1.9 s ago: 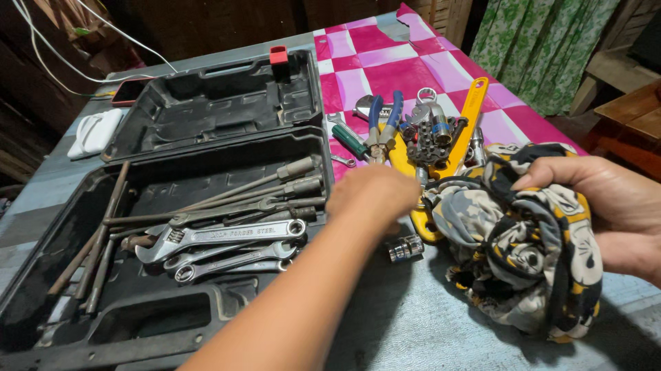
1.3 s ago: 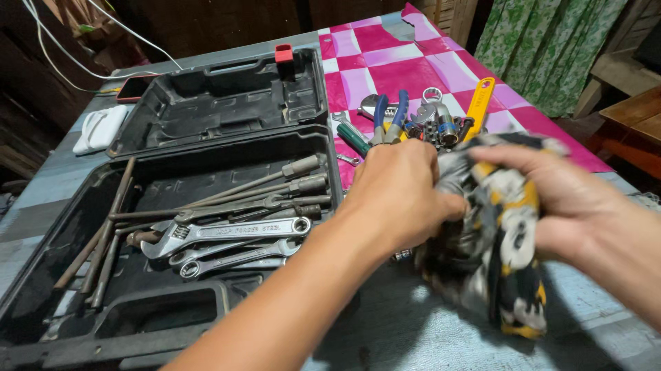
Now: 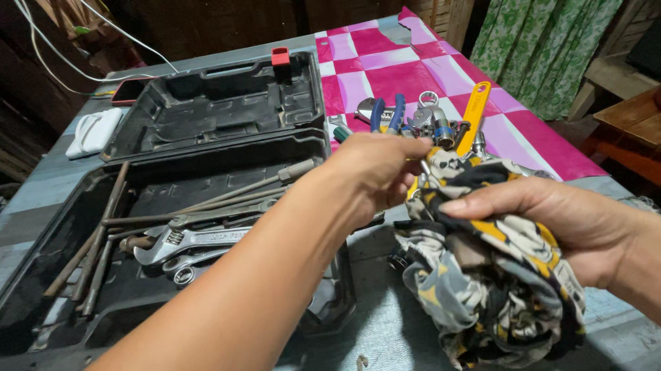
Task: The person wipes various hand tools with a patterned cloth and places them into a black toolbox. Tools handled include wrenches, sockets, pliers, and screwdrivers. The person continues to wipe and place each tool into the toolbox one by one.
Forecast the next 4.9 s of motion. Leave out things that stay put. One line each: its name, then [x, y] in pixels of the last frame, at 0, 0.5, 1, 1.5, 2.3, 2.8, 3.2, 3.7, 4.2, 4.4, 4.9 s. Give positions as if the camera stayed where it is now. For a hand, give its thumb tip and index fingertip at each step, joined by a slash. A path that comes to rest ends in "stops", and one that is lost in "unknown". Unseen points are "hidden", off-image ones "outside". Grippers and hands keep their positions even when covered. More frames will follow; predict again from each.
black, yellow and white patterned cloth: [494, 263] [498, 250] [506, 247] [540, 240] [508, 248] [515, 235] [503, 243] [509, 243] [500, 244] stops
metal socket with thin shaft: [426, 168] [454, 212] [296, 177] [294, 176] stops
chrome socket with blue band: [399, 261] [399, 261] [399, 261] [399, 261] [441, 216] [469, 186] [464, 159] [458, 163] [449, 173] [450, 181] [465, 162]
left hand: [431, 142]/[429, 157] [393, 216]/[393, 214] [256, 184]/[252, 181] [295, 173]/[300, 159] [460, 209]/[443, 193] [476, 203]/[455, 185] [476, 169]/[446, 138] [466, 177]/[446, 169] [451, 183]/[444, 169] [443, 160]/[449, 184] [484, 162]/[456, 152]
right hand: [456, 208]/[434, 215] [468, 188]/[458, 199] [497, 169]/[478, 185] [540, 180]/[522, 181] [461, 197]/[455, 197] [480, 163]/[467, 166] [490, 155]/[470, 175] [496, 162]/[479, 167] [482, 202]/[458, 199] [491, 204]/[460, 203] [475, 169]/[459, 182]

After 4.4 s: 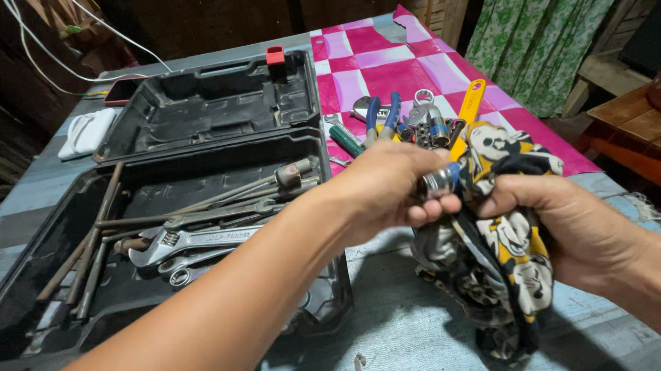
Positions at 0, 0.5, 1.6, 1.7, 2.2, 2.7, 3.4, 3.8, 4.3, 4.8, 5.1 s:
black, yellow and white patterned cloth: [494, 242] [494, 246] [495, 249] [492, 249] [490, 246] [511, 258] [511, 252] [496, 201] [535, 187] [503, 227] [504, 219]
chrome socket with blue band: [442, 181] [456, 162] [259, 148] [253, 158] [252, 162] stops
blue-handled pliers: [380, 120] [380, 120] [380, 120] [380, 120] [380, 120] [380, 120] [400, 110] [432, 89] [508, 134] [444, 133] [444, 180]
left hand: [435, 160]/[441, 184] [476, 162]/[448, 152] [267, 152]/[254, 154] [259, 164]/[243, 157] [254, 157]/[256, 151] [381, 146]/[359, 143] [368, 155]/[363, 148] [395, 126]/[398, 109] [468, 183]/[442, 184] [339, 119]/[364, 136] [383, 110]/[402, 125]
right hand: [482, 203]/[452, 203] [468, 169]/[451, 182] [484, 146]/[457, 173] [479, 155]/[459, 175] [486, 186]/[475, 196] [506, 183]/[478, 197] [519, 172]/[496, 170] [534, 118]/[501, 125] [523, 115]/[506, 127] [492, 161]/[465, 167] [519, 116]/[470, 140]

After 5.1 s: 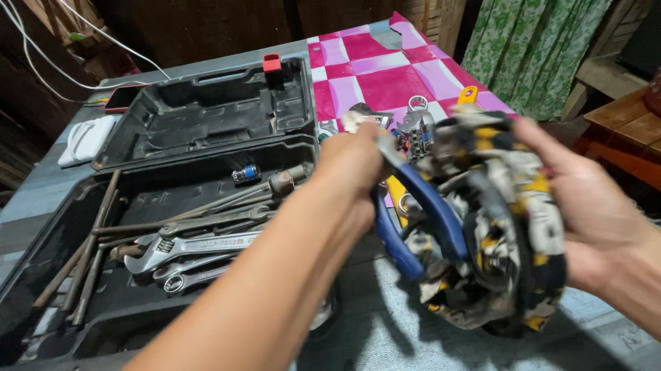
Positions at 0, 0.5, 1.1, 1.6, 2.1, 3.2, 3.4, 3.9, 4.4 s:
black, yellow and white patterned cloth: [494, 227] [483, 230] [491, 243] [497, 237] [483, 243] [483, 257] [483, 261] [484, 261] [531, 272]
blue-handled pliers: [405, 201] [419, 217] [455, 217] [423, 273] [420, 255] [269, 161] [234, 167] [249, 181] [256, 178]
left hand: [375, 119]/[394, 134] [483, 164]/[461, 194] [455, 242]/[428, 229] [479, 226]/[471, 257] [459, 168]/[463, 205] [239, 141]/[246, 151] [193, 159]/[205, 164] [221, 177]/[231, 178] [234, 178]/[227, 191]
right hand: [506, 126]/[460, 149] [463, 144]/[441, 156] [461, 153]/[449, 164] [469, 160]/[452, 172] [455, 158]/[428, 184] [447, 185]/[431, 202] [450, 191]/[431, 207] [456, 189]/[438, 205] [521, 213]/[489, 230]

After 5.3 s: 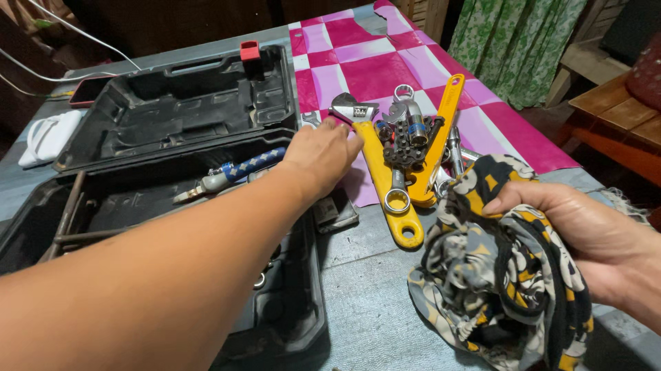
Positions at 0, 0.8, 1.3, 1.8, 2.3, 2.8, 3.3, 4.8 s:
black, yellow and white patterned cloth: [504, 268] [471, 227] [474, 216] [460, 241] [454, 260] [454, 247] [468, 253] [490, 243]
green-handled screwdriver: hidden [455, 174] [429, 194] [450, 202] [378, 154] [241, 164] [210, 214] [210, 214]
left hand: [345, 156]/[350, 147] [448, 187]/[432, 171] [434, 186]/[433, 187] [406, 148]/[407, 170] [355, 101]/[358, 114] [197, 151]/[207, 155] [209, 152]/[156, 152] [349, 166]/[346, 165]
right hand: [493, 212]/[465, 216] [477, 134]/[459, 147] [508, 124]/[485, 134] [447, 153]/[430, 164] [424, 176]/[408, 191] [457, 150]/[432, 161] [472, 158]/[445, 163] [514, 173]/[477, 178]

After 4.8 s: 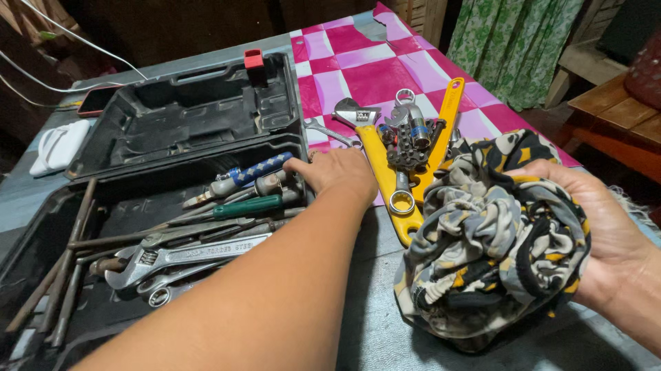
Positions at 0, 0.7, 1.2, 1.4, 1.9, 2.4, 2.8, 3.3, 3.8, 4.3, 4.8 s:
black, yellow and white patterned cloth: [491, 242] [449, 234] [463, 220] [468, 220] [465, 246] [467, 261] [471, 238] [455, 229] [457, 235] stops
small silver wrench: hidden hidden hidden [451, 168] [414, 171] [383, 173] [377, 168] [331, 172] hidden hidden hidden
left hand: [352, 170]/[348, 169] [375, 135]/[366, 143] [442, 180]/[437, 177] [437, 173]/[441, 180] [399, 137]/[391, 158] [394, 160]/[392, 165] [335, 144]/[340, 146] [342, 150]/[340, 161] [272, 136]/[279, 142] [371, 160]/[362, 139] [361, 202]/[357, 182]
right hand: [512, 174]/[476, 179] [469, 121]/[430, 141] [456, 124]/[432, 142] [485, 121]/[451, 138] [423, 170]/[414, 188] [415, 205]/[404, 222] [440, 169]/[432, 187] [436, 152]/[420, 166] [444, 168]/[424, 173] [447, 172]/[427, 182] [440, 178]/[418, 184]

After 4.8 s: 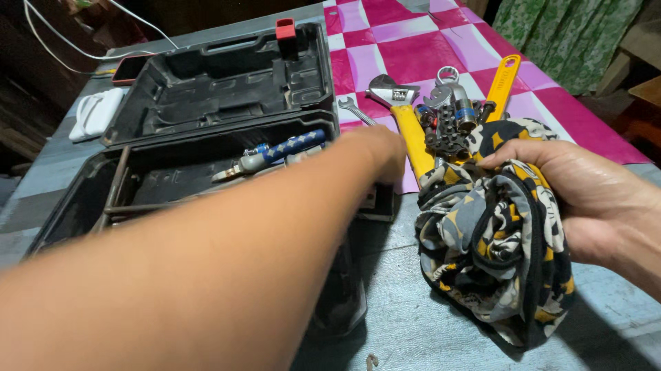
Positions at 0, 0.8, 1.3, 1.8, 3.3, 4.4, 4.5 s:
black, yellow and white patterned cloth: [496, 232] [494, 238] [497, 237] [500, 231] [507, 235] [505, 245] [512, 243]
silver combination wrench: [358, 113] [358, 113] [364, 125] hidden hidden [278, 195] [259, 211]
left hand: [393, 186]/[390, 165] [406, 174]/[404, 140] [390, 145]/[381, 133] [357, 130]/[369, 140] [476, 160]/[468, 197] [220, 185]/[229, 187] [208, 196]/[216, 201]
right hand: [488, 166]/[460, 171] [485, 167]/[460, 173] [488, 136]/[459, 155] [503, 131]/[470, 145] [475, 152]/[455, 173] [455, 188]/[436, 207] [462, 182]/[439, 204]

